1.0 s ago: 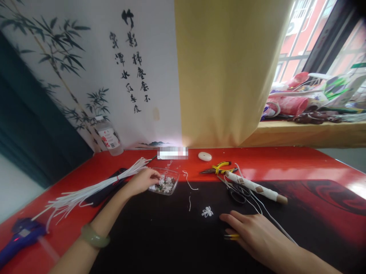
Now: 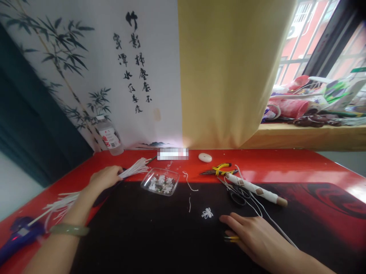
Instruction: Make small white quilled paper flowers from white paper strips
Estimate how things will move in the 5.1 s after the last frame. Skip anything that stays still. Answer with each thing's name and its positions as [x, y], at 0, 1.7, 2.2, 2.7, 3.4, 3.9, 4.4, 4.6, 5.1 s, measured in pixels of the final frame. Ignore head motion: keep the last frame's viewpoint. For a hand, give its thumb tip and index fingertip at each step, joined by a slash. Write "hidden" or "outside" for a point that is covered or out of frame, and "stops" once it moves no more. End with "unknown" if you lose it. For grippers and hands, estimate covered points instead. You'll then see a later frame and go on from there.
single white paper strip: hidden [269, 161] [241, 245] [237, 209] [250, 204] [202, 236] [212, 241] [225, 253] [229, 245]
yellow tweezers: [233, 239] [304, 173] [266, 238] [284, 216] [320, 224] [302, 253] outside outside [258, 249]
white quilled paper flower: [207, 213] [207, 213] [207, 213] [207, 213] [219, 209] stops
right hand: [239, 232]/[222, 223] [282, 172]/[285, 179] [251, 247]/[257, 256] [253, 218]/[248, 222] [269, 220]/[259, 230] unknown

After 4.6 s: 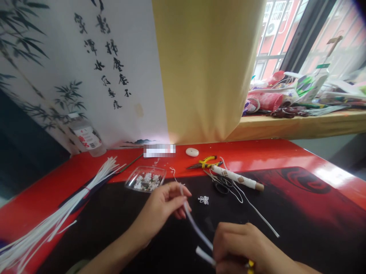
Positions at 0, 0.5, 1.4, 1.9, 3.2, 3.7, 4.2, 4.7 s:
single white paper strip: [206, 240] [210, 232] [208, 225] [209, 224] [209, 223] [207, 228] [207, 205] [214, 193]
yellow tweezers: [250, 265] [235, 232] [232, 222] [235, 221] [236, 222] [234, 246] [237, 208] [251, 193]
left hand: [189, 195]/[192, 194] [201, 215]/[209, 207] [203, 211]/[214, 218] [199, 205]/[207, 212] [202, 209]/[202, 211] [197, 219]/[198, 222] [178, 194]/[178, 200] [179, 186]/[181, 190]
right hand: [216, 266]/outside [208, 236]/[208, 240] [207, 229]/[205, 229] [207, 226]/[208, 234] [209, 227]/[213, 236] [213, 231]/[214, 240] [218, 209]/[217, 212] [224, 205]/[219, 187]

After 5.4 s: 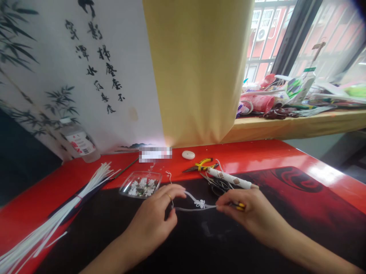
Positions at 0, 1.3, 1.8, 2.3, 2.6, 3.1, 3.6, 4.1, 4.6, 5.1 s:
single white paper strip: [203, 208] [209, 250] [209, 239] [207, 226] [206, 227] [205, 248] [202, 246] [203, 247] [206, 246] [205, 242]
yellow tweezers: [240, 205] [230, 240] [233, 223] [233, 214] [235, 216] [244, 240] [241, 224] [239, 219] [242, 255] [236, 249]
left hand: [170, 208]/[184, 202] [208, 253]/[202, 255] [202, 243]/[203, 255] [202, 230]/[203, 249] [204, 230]/[207, 239] [214, 248]/[212, 251] [205, 234]/[202, 235] [208, 234]/[204, 237] [204, 226]/[205, 235] [203, 225]/[209, 236]
right hand: [222, 206]/[220, 210] [215, 247]/[212, 252] [215, 236]/[216, 240] [216, 224]/[218, 228] [217, 223]/[218, 229] [216, 235]/[208, 233] [214, 262]/[203, 270] [216, 260]/[209, 270] [214, 242]/[207, 247] [210, 240]/[205, 242]

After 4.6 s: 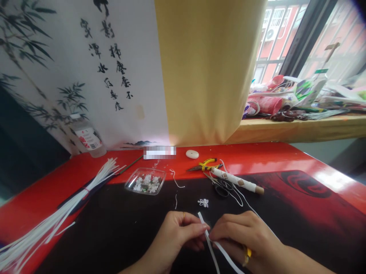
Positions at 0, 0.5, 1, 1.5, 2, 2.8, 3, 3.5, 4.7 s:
single white paper strip: [210, 244] [209, 240] [209, 235] [210, 229] [209, 229] [208, 228] [210, 229] [211, 239] [211, 232]
yellow tweezers: [248, 254] [241, 248] [237, 249] [237, 234] [236, 227] [237, 226] [238, 226] [230, 228] [234, 221]
left hand: [209, 224]/[209, 233] [208, 224]/[214, 235] [207, 224]/[213, 238] [211, 226]/[215, 240] [210, 229]/[217, 243] [213, 229]/[216, 246] [215, 228]/[218, 244] [203, 239]/[210, 232] [202, 239]/[209, 232]
right hand: [219, 240]/[211, 244] [214, 238]/[209, 239] [218, 232]/[210, 238] [212, 228]/[214, 239] [210, 227]/[214, 236] [210, 230]/[210, 233] [209, 230]/[212, 232] [221, 237]/[218, 244] [211, 234]/[214, 244]

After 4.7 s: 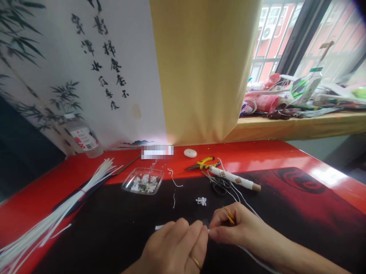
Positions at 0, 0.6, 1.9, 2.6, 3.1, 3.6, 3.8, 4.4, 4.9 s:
single white paper strip: [209, 231] [207, 224] [208, 233] [209, 235] [211, 240] [205, 231] [203, 231] [204, 234] [204, 235]
yellow tweezers: [231, 219] [239, 218] [242, 232] [239, 219] [236, 221] [244, 237] [244, 263] [247, 269] [238, 223]
left hand: [200, 237]/[206, 230] [203, 228]/[205, 233] [201, 235]/[208, 241] [214, 233]/[210, 234] [216, 241]/[210, 242] [208, 223]/[205, 228] [206, 221]/[203, 229] [206, 224]/[205, 233] [206, 226]/[204, 237]
right hand: [208, 232]/[211, 242] [211, 224]/[210, 225] [209, 235]/[206, 232] [212, 223]/[214, 230] [211, 231]/[213, 235] [214, 229]/[211, 228] [212, 241]/[205, 234] [218, 245]/[209, 239] [217, 249]/[209, 246]

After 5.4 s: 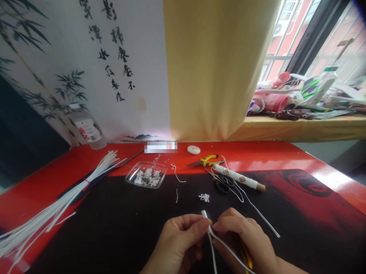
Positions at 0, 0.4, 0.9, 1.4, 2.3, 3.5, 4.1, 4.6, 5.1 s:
single white paper strip: [210, 230] [211, 230] [212, 229] [216, 232] [221, 228] [215, 220] [218, 226] [213, 222] [214, 223]
yellow tweezers: [248, 260] [251, 258] [238, 224] [240, 225] [252, 231] [262, 224] [273, 272] [253, 211] [256, 209]
left hand: [210, 219]/[208, 235] [212, 221]/[210, 234] [215, 225]/[211, 234] [220, 235]/[214, 245] [217, 240]/[231, 233] [218, 228]/[212, 223] [223, 238]/[213, 234] [216, 229]/[209, 226] [216, 227]/[211, 227]
right hand: [218, 237]/[216, 233] [219, 231]/[216, 238] [214, 236]/[219, 229] [217, 245]/[213, 229] [225, 235]/[209, 212] [225, 214]/[223, 211] [232, 228]/[228, 229] [241, 241]/[219, 225] [236, 239]/[216, 221]

